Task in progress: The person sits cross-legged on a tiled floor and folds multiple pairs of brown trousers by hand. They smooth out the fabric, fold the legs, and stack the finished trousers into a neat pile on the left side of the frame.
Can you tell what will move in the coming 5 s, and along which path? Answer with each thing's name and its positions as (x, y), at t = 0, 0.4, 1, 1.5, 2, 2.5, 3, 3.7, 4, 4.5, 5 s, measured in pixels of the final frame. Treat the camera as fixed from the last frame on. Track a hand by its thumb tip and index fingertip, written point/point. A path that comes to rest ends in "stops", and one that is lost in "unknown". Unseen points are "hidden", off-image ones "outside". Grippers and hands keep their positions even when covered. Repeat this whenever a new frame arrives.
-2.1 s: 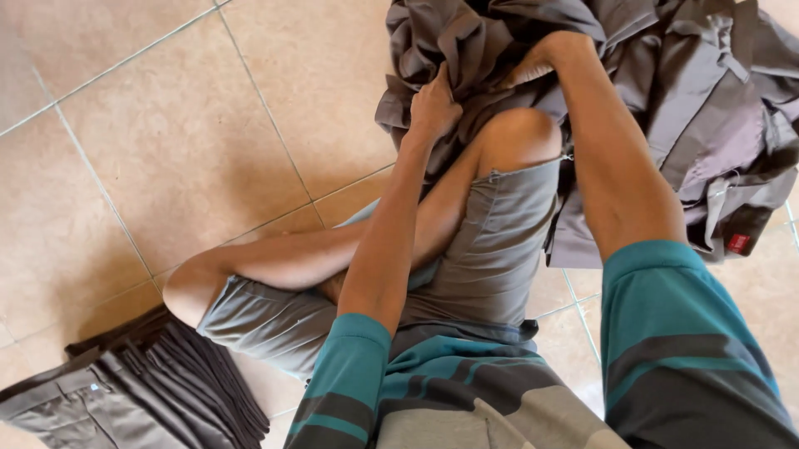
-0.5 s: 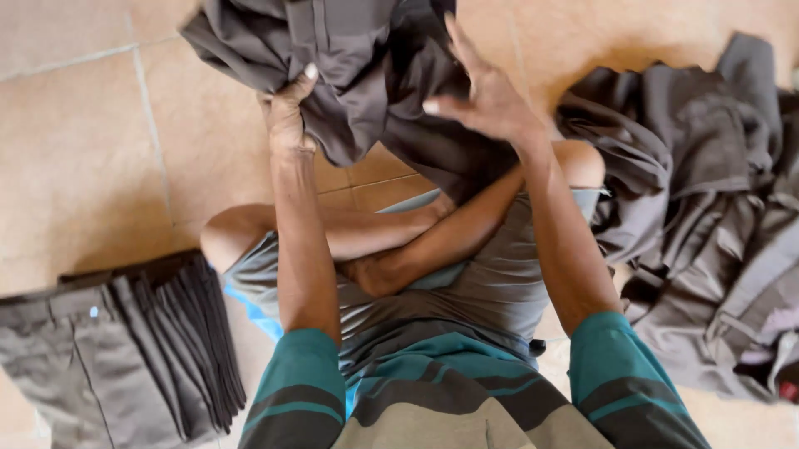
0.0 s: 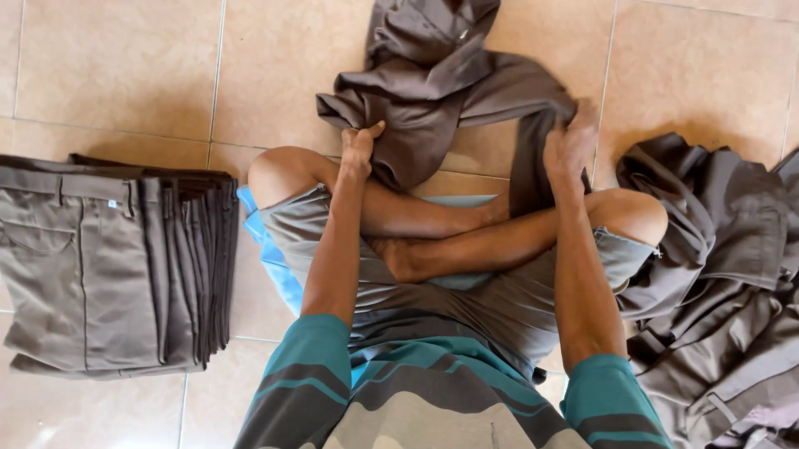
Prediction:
brown trousers: (424, 87) (393, 82) (398, 87) (413, 104) (434, 137) (433, 137) (444, 148) (450, 126) (446, 130) (434, 137) (416, 138)
left hand: (384, 123)/(380, 126) (336, 112)/(295, 114) (375, 99)/(345, 78) (389, 127)/(369, 101) (418, 209)/(428, 176) (465, 166)/(462, 133) (456, 200)/(476, 194) (466, 168)/(453, 108) (490, 195)/(498, 168) (431, 156)/(431, 146) (366, 123)/(367, 123)
right hand: (562, 120)/(566, 111) (415, 119)/(416, 65) (486, 113)/(494, 89) (452, 197)/(439, 154) (500, 171)/(504, 159) (470, 191)/(475, 186) (499, 132)/(521, 116) (503, 152)/(517, 169) (501, 195)/(498, 193) (516, 175)/(508, 156) (512, 172)/(540, 147)

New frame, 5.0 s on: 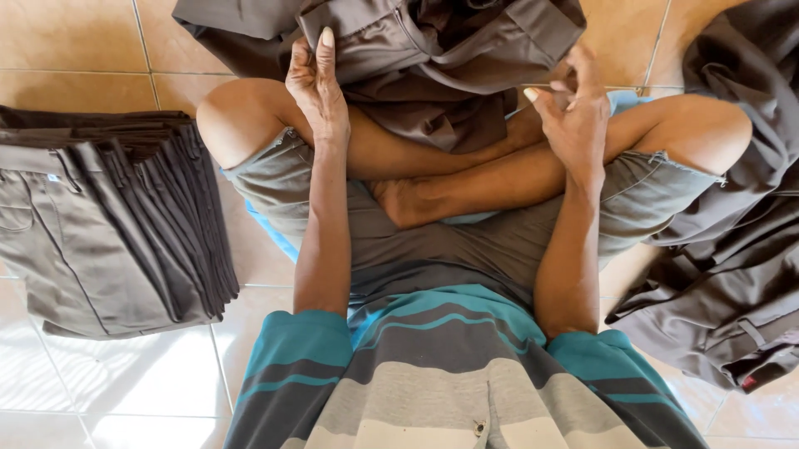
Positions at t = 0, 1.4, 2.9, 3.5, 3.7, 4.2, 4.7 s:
brown trousers: (399, 50) (399, 35) (390, 32) (377, 35) (392, 41) (358, 47) (319, 30)
left hand: (325, 36)/(328, 34) (458, 59)/(448, 76) (485, 49)/(486, 34) (454, 29)/outside (504, 56)/(516, 33) (461, 44)/(453, 1) outside
right hand: (534, 86)/(576, 46) (568, 81)/(583, 64) outside/(538, 24) (550, 76)/(557, 62) (549, 56)/(559, 47) (499, 37)/(527, 13) (417, 92)/(439, 43)

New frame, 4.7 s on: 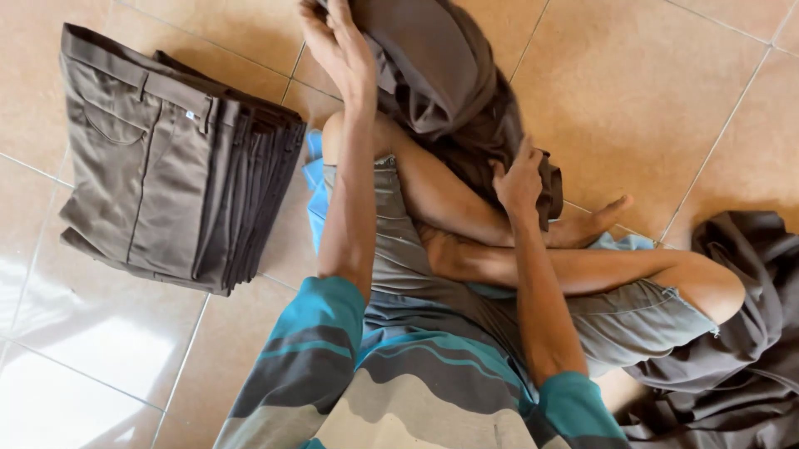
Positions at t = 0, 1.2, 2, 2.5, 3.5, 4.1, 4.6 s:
brown trousers: (449, 94) (581, 85) (571, 120) (580, 83) (525, 63) (519, 79) (518, 117)
left hand: outside/(338, 1) outside (389, 75)/(372, 86) (385, 44)/(363, 52) (341, 70)/(316, 62) (333, 63)/(322, 80) (339, 67)/(327, 74)
right hand: (488, 167)/(516, 141) (553, 146)/(578, 160) (609, 181)/(608, 176) unknown

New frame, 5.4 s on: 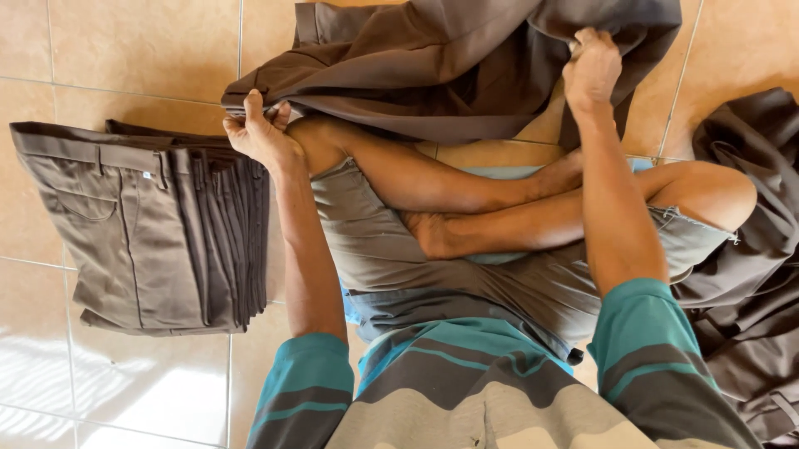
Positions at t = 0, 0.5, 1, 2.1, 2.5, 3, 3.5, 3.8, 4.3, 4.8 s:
brown trousers: (462, 62) (467, 75) (456, 87) (457, 80) (460, 76) (465, 63) (449, 66) (469, 70) (476, 45) outside
left hand: (253, 94)/(246, 114) (243, 101)/(236, 120) (247, 103)/(243, 122) (244, 91)/(240, 114) (292, 66)/(241, 62) (445, 63)/(448, 55) (415, 51)/(405, 44) (427, 61)/(424, 60) (346, 3)/(336, 3) outside
right hand: (582, 47)/(580, 37) (644, 93)/(673, 60) (493, 109)/(492, 107) (535, 112)/(547, 111) (499, 120)/(506, 127) (488, 73)/(505, 81) (541, 64)/(546, 67) (544, 77)/(550, 72) (601, 57)/(616, 44) (723, 7)/(735, 16)

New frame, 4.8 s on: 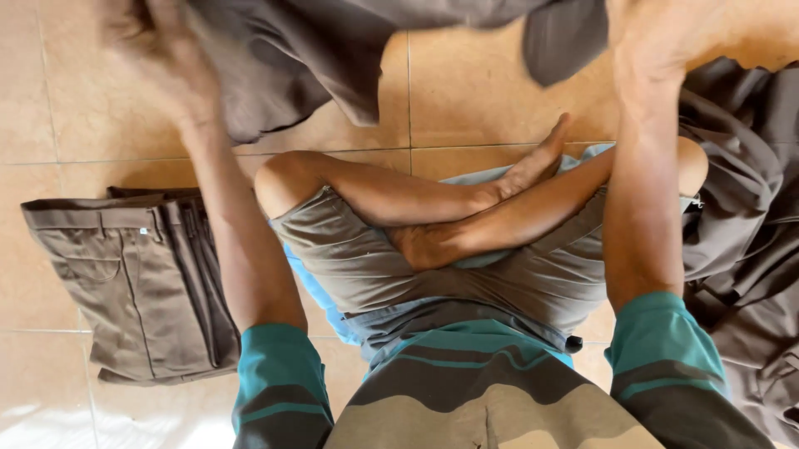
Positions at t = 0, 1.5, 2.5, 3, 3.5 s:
brown trousers: (362, 31) (399, 66) (371, 80) (367, 87) (371, 81)
left hand: outside/(166, 15) (393, 112)/(365, 78) (343, 143)/(329, 101) (346, 132)/(352, 106) (292, 99)/(285, 105)
right hand: outside/(642, 2) (470, 11)/outside (500, 116)/(518, 109) (501, 109)/(515, 84) (509, 115)/(526, 89)

